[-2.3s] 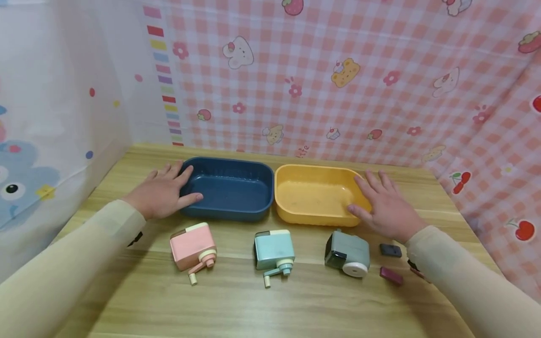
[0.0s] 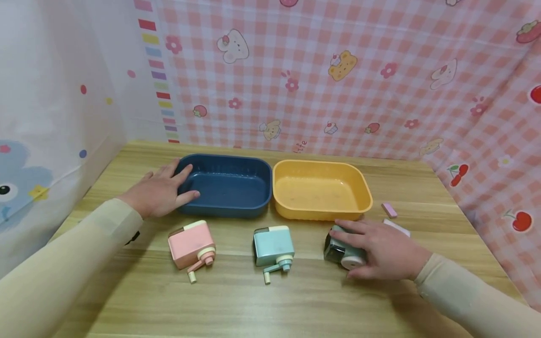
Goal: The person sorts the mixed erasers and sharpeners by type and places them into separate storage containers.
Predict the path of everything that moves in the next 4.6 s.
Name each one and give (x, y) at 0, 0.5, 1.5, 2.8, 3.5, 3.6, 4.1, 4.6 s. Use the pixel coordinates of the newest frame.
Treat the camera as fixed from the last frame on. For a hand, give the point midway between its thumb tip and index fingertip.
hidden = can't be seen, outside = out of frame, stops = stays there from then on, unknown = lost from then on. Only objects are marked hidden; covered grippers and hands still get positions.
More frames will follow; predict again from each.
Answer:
gray-green pencil sharpener: (344, 249) (346, 250) (344, 247) (324, 227) (306, 211) (302, 209) (286, 201) (269, 191)
right hand: (333, 251) (338, 247) (336, 244) (317, 226) (300, 210) (296, 209) (280, 202) (265, 191)

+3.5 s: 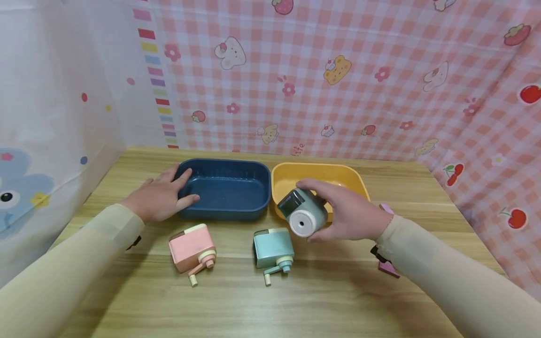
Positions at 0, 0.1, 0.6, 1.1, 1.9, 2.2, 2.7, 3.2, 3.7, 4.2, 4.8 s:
gray-green pencil sharpener: (303, 211) (300, 209) (284, 202) (268, 192) (231, 177) (223, 176) (205, 179) (196, 181) (197, 185) (197, 189) (193, 192)
right hand: (298, 211) (294, 210) (278, 204) (264, 193) (227, 178) (219, 177) (204, 180) (196, 182) stops

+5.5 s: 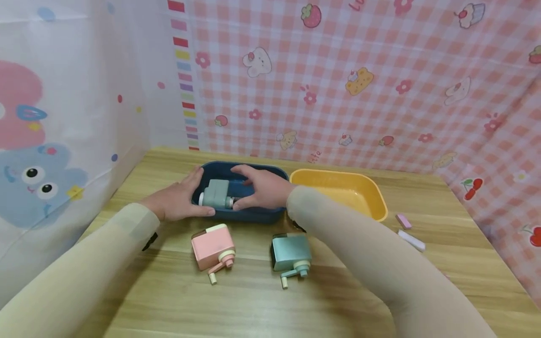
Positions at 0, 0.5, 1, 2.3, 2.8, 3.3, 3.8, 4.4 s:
right hand: (233, 186) (248, 204) (263, 216) (283, 244) stops

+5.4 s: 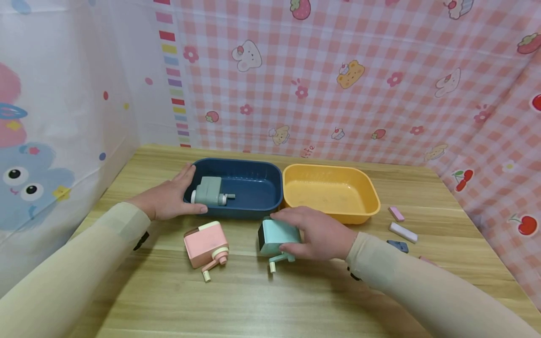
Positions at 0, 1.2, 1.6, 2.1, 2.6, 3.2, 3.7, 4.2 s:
light blue pencil sharpener: (279, 238) (270, 221) (267, 215) (262, 205) (256, 194) (246, 183) (240, 175) (238, 174)
right hand: (274, 229) (266, 214) (263, 208) (258, 199) (253, 188) (243, 177) (239, 167) (238, 164)

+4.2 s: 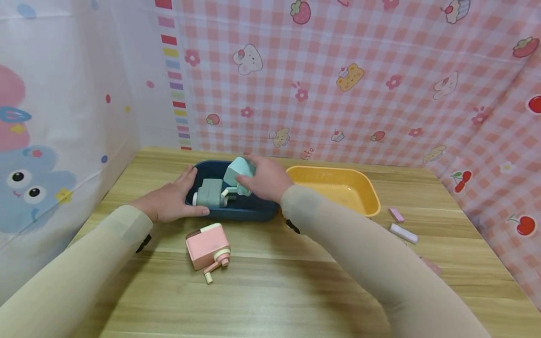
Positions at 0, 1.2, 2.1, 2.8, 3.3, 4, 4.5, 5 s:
light blue pencil sharpener: (239, 176) (239, 185) (238, 183) (245, 185) stops
right hand: (239, 166) (237, 172) (224, 176) (215, 196) (208, 218) (207, 242) (210, 244) (216, 242)

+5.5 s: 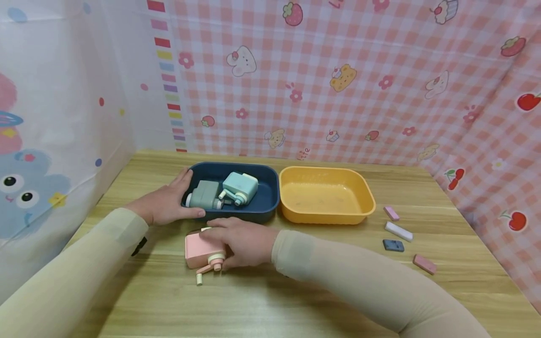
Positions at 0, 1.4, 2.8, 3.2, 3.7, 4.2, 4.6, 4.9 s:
pink pencil sharpener: (205, 249) (207, 247) (208, 246) (209, 242) (211, 231) (222, 206) (237, 192) (250, 186)
right hand: (210, 247) (213, 244) (215, 239) (217, 234) (219, 225) (230, 204) (243, 192) (255, 186)

